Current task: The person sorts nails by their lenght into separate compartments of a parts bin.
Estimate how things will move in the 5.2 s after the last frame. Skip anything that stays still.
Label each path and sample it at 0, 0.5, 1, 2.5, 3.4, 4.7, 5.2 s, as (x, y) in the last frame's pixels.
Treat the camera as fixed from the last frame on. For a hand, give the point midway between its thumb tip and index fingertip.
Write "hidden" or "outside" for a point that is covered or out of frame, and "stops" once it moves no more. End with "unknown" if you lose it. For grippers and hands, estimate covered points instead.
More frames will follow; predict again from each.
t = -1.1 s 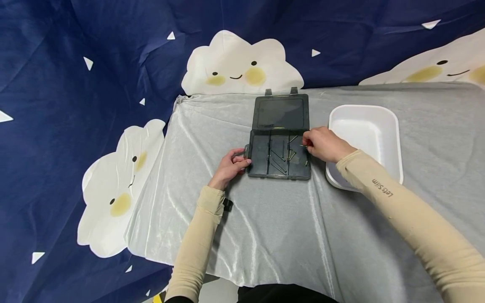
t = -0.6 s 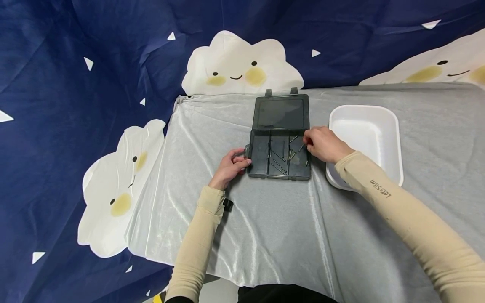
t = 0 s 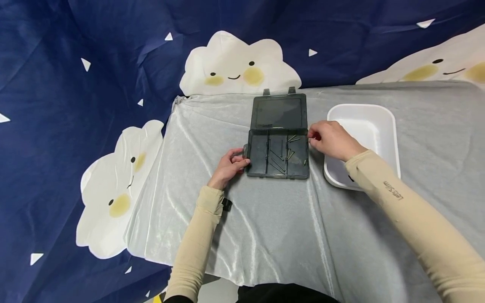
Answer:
left hand: (252, 155) (252, 155) (251, 139) (255, 129) (256, 126) stops
right hand: (317, 139) (321, 131) (315, 116) (312, 124) (312, 124) (311, 114) (314, 114)

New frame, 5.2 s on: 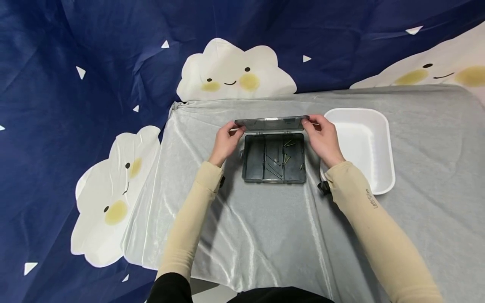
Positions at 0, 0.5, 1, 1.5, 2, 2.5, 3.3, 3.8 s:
left hand: (251, 127) (249, 134) (251, 150) (256, 163) (257, 170) (262, 176) (265, 175) (266, 175)
right hand: (309, 118) (306, 132) (299, 151) (299, 164) (298, 172) (297, 176) (294, 176) (293, 176)

